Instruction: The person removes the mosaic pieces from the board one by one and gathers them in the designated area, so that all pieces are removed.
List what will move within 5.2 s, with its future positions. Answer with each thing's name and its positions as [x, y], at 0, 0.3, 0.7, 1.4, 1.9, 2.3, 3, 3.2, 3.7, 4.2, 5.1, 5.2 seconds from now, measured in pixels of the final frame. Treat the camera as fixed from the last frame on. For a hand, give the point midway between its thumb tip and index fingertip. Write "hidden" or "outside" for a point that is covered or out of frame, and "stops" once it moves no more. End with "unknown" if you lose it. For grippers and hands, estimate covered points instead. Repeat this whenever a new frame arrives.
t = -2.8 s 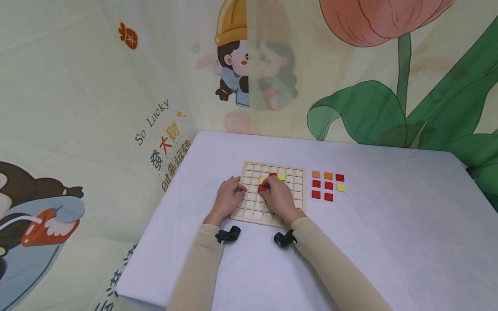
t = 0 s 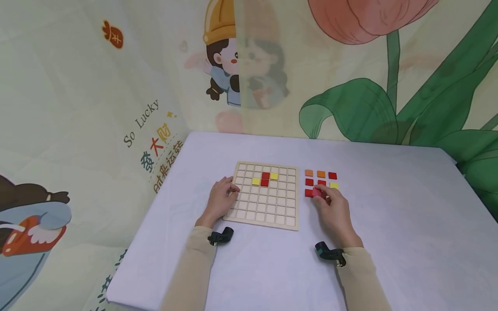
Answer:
red square mosaic tile: [317, 193] [321, 192] [333, 192] [337, 195] stops
right hand: [315, 193] [320, 192] [331, 191] [337, 195] [335, 196] [336, 197] [339, 196] [342, 191] [313, 184] [283, 182] [274, 179] [273, 179]

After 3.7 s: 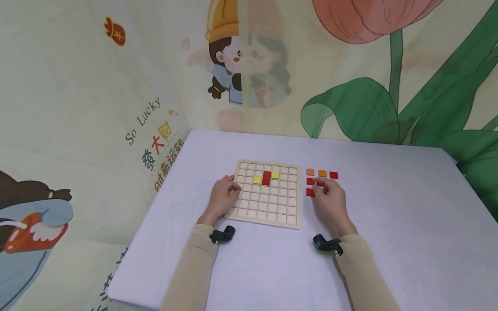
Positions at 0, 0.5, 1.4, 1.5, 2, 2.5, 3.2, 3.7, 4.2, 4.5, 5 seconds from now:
yellow square mosaic tile: [275, 175] [275, 175] [276, 176] [275, 176] [275, 176] [275, 175] [277, 174] [284, 172] [293, 181] [301, 186] [307, 195]
right hand: [314, 184] [285, 181] [275, 178] [275, 178] [275, 177] [274, 175] [274, 174] [281, 174] [292, 182] [299, 188] [306, 197]

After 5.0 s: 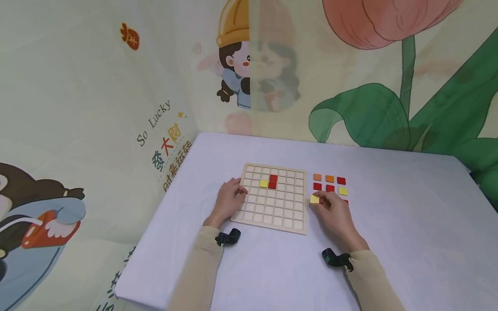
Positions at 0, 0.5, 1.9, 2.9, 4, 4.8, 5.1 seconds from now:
right hand: [313, 201] [317, 208] [317, 207] [283, 195] [270, 187] stops

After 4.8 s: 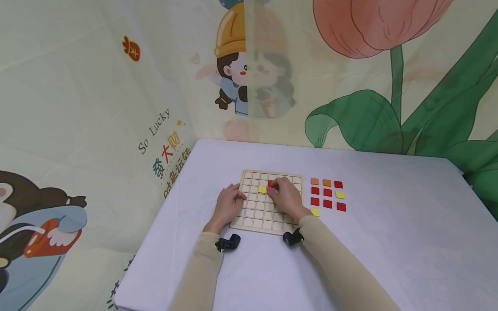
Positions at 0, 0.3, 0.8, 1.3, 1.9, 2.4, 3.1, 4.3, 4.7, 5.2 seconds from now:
red square mosaic tile: [271, 190] [271, 190] [273, 189] [279, 185] [294, 193] [310, 200] [328, 210] [327, 214] stops
right hand: [268, 191] [268, 191] [270, 190] [275, 186] [291, 193] [309, 201] [328, 210] [328, 215] [329, 214] [332, 211]

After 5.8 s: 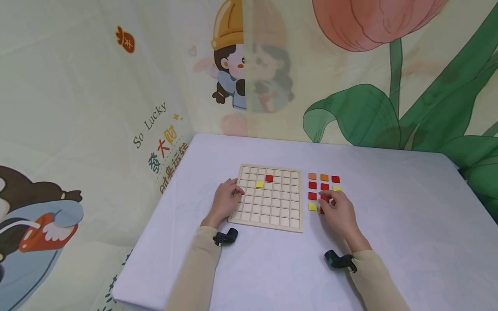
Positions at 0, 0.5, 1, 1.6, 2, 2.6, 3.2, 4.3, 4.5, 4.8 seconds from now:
yellow square mosaic tile: [260, 184] [260, 184] [260, 184] [260, 184] [260, 186] [260, 186] [260, 185] [283, 189] [287, 191] [298, 194]
right hand: [319, 198] [295, 194] [268, 194] [263, 187] [258, 186] [258, 186] [257, 186] [281, 190] [285, 192] [297, 195]

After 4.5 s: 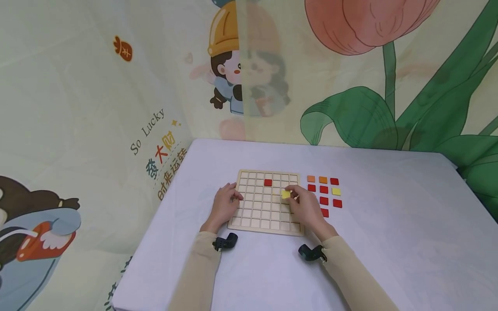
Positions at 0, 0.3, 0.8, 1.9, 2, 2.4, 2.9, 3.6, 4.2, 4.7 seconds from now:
yellow square mosaic tile: [286, 194] [297, 197] [320, 203] [337, 212] stops
right hand: [284, 195] [296, 198] [320, 204] [337, 213] [338, 214] [340, 214] [340, 214] [310, 201] [283, 193] [275, 188]

